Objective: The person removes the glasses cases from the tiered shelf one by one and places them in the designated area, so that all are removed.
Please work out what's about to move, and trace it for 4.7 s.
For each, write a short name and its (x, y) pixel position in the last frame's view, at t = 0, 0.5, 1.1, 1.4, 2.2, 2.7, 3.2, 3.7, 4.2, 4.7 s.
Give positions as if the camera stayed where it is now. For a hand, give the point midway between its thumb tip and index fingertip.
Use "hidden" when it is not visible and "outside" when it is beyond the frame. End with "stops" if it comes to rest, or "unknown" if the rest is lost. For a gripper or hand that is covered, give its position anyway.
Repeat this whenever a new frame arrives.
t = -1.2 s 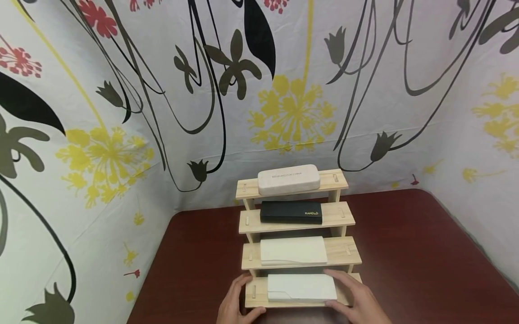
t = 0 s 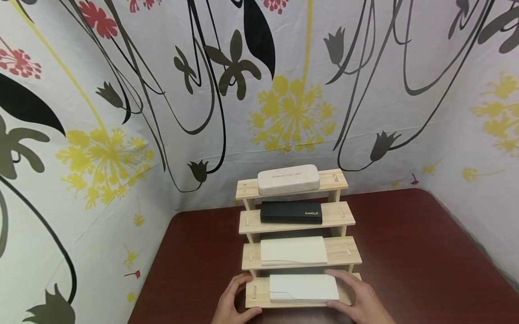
white glasses case: (303, 288) (304, 288) (309, 289) (315, 289) (334, 290) (347, 288) (364, 278) (380, 262) (392, 248) (399, 240)
right hand: (330, 289) (330, 289) (336, 289) (343, 290) (363, 290) (379, 287) (399, 278) (416, 264) (429, 252) (439, 247)

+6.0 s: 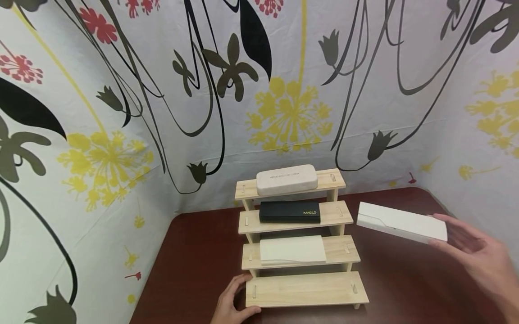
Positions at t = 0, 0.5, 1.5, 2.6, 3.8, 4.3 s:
white glasses case: (401, 223) (395, 221) (388, 227) (390, 227) (391, 220) (391, 219)
right hand: (440, 229) (429, 227) (418, 229) (416, 231) (421, 223) (419, 222)

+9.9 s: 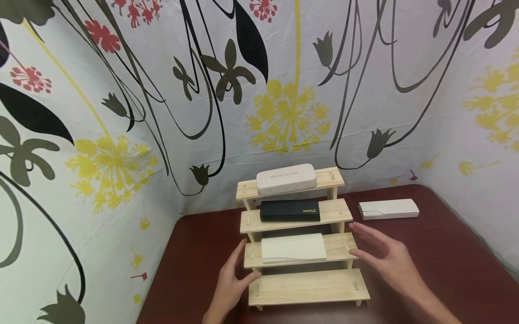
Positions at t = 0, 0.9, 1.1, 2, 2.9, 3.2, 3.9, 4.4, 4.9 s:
right hand: (356, 237) (327, 245) (326, 245) (322, 247) (322, 247) (321, 247) (322, 247) (325, 248) (330, 247)

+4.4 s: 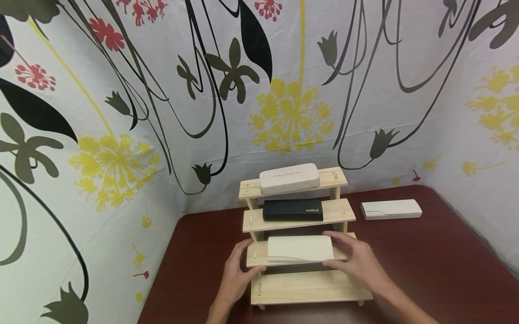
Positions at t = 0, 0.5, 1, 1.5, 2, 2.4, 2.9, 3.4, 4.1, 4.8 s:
cream glasses case: (300, 249) (305, 249) (310, 248) (317, 246) (329, 244) (341, 243) (352, 241) (360, 242) (371, 242) (378, 243)
right hand: (327, 248) (333, 247) (339, 246) (349, 245) (363, 245) (375, 243) (387, 243) (397, 244) (410, 245) (415, 246)

